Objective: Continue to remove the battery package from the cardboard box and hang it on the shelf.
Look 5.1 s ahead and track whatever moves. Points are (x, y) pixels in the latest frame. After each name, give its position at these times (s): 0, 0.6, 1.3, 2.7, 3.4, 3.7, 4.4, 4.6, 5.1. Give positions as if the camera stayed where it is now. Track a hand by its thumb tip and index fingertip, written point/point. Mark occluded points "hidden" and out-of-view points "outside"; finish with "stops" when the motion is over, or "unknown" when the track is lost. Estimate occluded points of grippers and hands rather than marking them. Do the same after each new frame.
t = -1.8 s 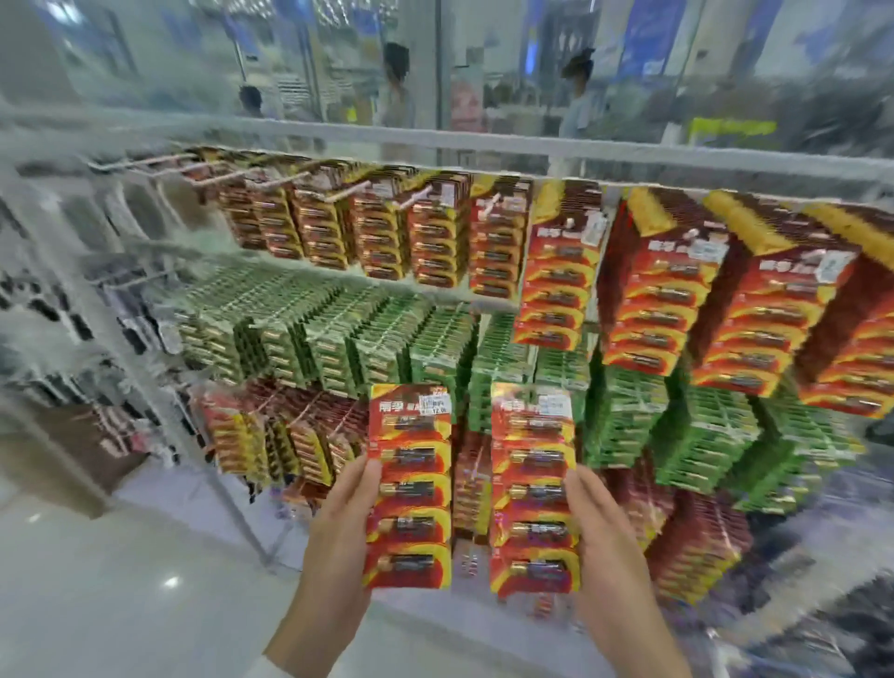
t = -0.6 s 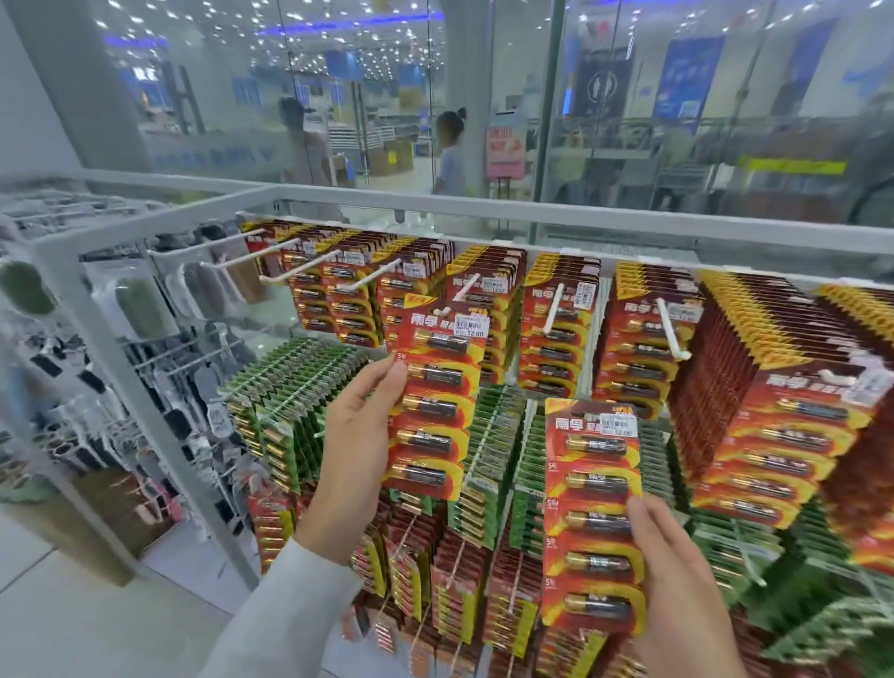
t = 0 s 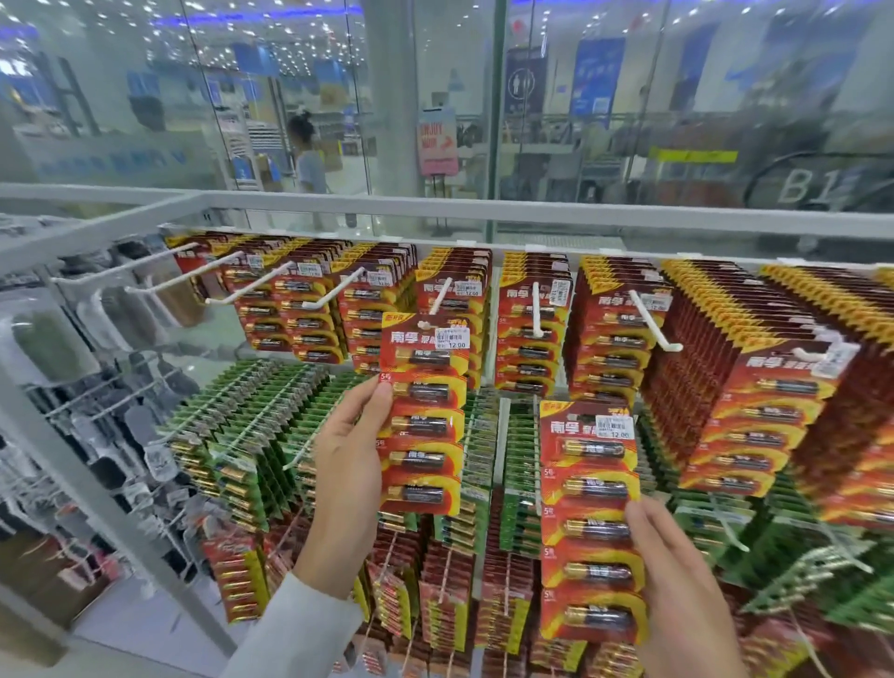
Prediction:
red and yellow battery package: (422, 414) (445, 355) (446, 348) hidden hidden hidden hidden hidden hidden
red and yellow battery package: (591, 523) (663, 459) (615, 369) stops
left hand: (385, 390)/(403, 380) (414, 329)/(428, 326) (415, 325)/(428, 325) unknown
right hand: (630, 508)/(600, 486) (725, 441)/(702, 421) (654, 358)/(622, 362) unknown

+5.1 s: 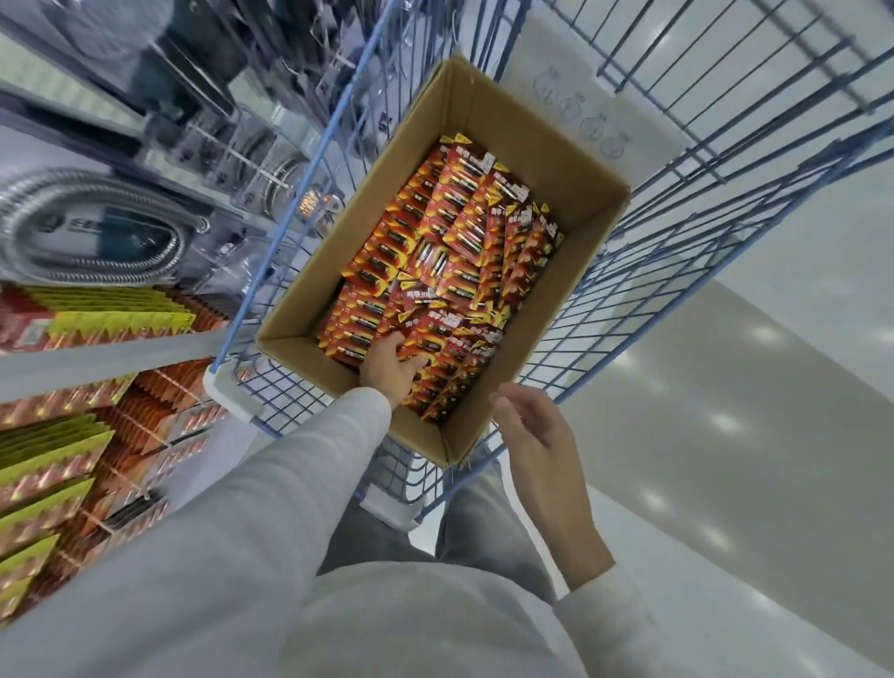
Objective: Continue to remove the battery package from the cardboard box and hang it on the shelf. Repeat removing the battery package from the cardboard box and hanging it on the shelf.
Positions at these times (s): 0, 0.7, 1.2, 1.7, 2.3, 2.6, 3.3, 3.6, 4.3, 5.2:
red and yellow battery package: (419, 343) (258, 441) (233, 435) (83, 518) outside hidden hidden hidden hidden hidden
red and yellow battery package: hidden (426, 333) (421, 347) (360, 316) outside outside outside hidden outside hidden
left hand: (424, 355)/(404, 341) (275, 432)/(265, 418) (257, 429)/(251, 411) (127, 481)/(126, 438) outside unknown
right hand: (502, 398)/(493, 389) (405, 350)/(444, 317) (432, 349)/(429, 340) (387, 311)/(367, 315) unknown

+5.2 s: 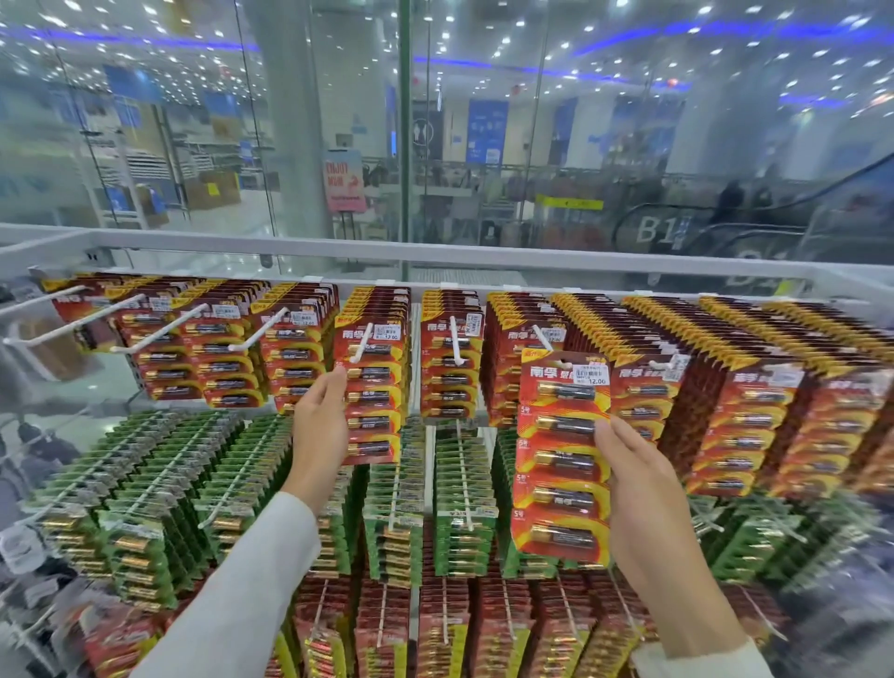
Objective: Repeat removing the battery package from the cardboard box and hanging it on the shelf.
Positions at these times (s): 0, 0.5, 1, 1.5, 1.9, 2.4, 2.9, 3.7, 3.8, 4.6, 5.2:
red and yellow battery package: (563, 457) (538, 420) (523, 392) stops
left hand: (339, 356)/(363, 365) (339, 365)/(362, 367) (339, 370)/(359, 377) (363, 495)/(377, 486) outside outside outside outside outside outside outside
right hand: (598, 427)/(591, 421) (568, 389)/(542, 393) (556, 388)/(546, 387) (598, 514)/(598, 491) outside outside outside outside outside outside outside

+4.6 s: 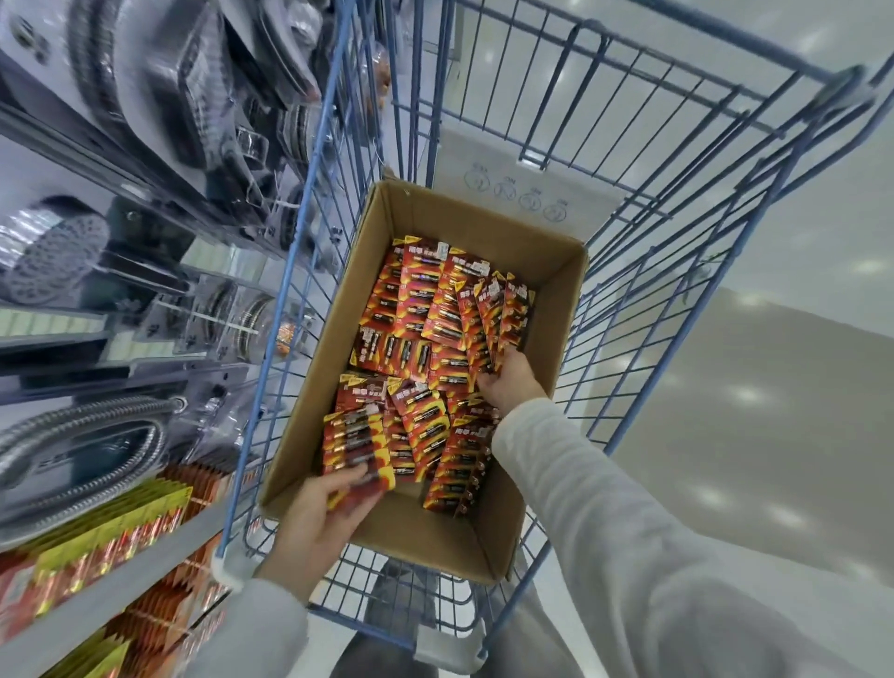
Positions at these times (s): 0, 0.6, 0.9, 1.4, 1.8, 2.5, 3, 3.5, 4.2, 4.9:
red and yellow battery package: (358, 450) (353, 513) (327, 527) outside outside hidden hidden hidden hidden hidden
red and yellow battery package: (511, 324) (507, 330) (487, 367) outside hidden hidden hidden hidden hidden hidden
left hand: (375, 476)/(373, 465) (372, 587)/(365, 519) (368, 617)/(325, 520) outside unknown
right hand: (493, 360)/(505, 360) (505, 357)/(510, 325) (472, 408)/(476, 389) outside unknown

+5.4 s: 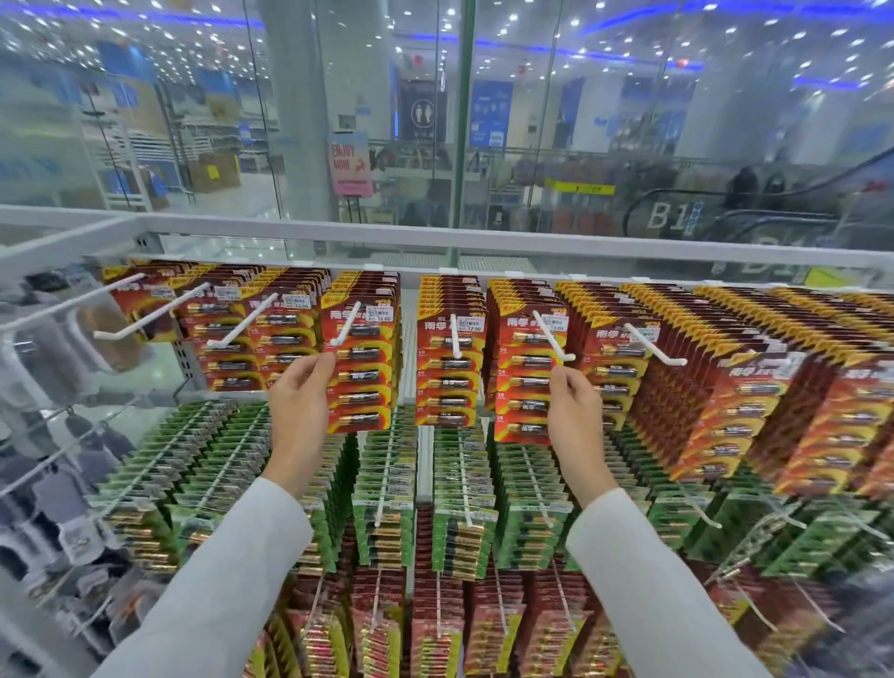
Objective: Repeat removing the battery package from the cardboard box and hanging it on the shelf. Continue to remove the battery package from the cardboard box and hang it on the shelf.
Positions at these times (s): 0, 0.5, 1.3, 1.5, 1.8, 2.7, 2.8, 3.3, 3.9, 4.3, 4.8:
left hand: (326, 353)/(340, 356) (316, 471)/(328, 458) unknown
right hand: (561, 364)/(541, 369) (589, 473)/(581, 465) outside outside outside outside outside outside outside outside outside

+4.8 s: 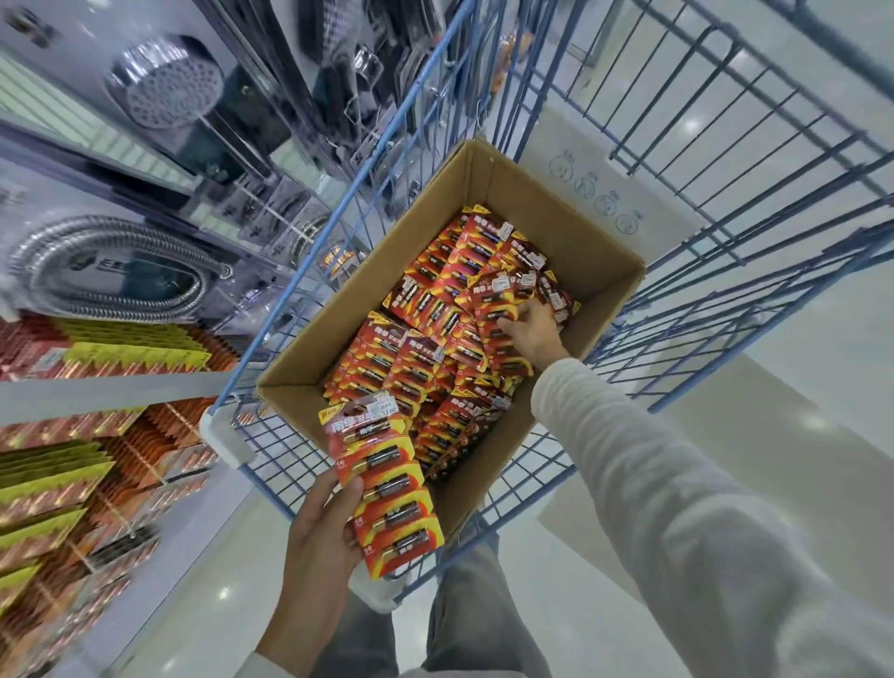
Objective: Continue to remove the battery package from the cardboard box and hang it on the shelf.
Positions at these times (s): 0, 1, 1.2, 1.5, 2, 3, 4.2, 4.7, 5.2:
red and yellow battery package: (381, 484) outside hidden hidden hidden hidden hidden hidden hidden
red and yellow battery package: (504, 322) outside outside outside hidden outside hidden hidden hidden
left hand: (357, 474)/(354, 463) outside unknown
right hand: (500, 323)/(513, 315) outside unknown

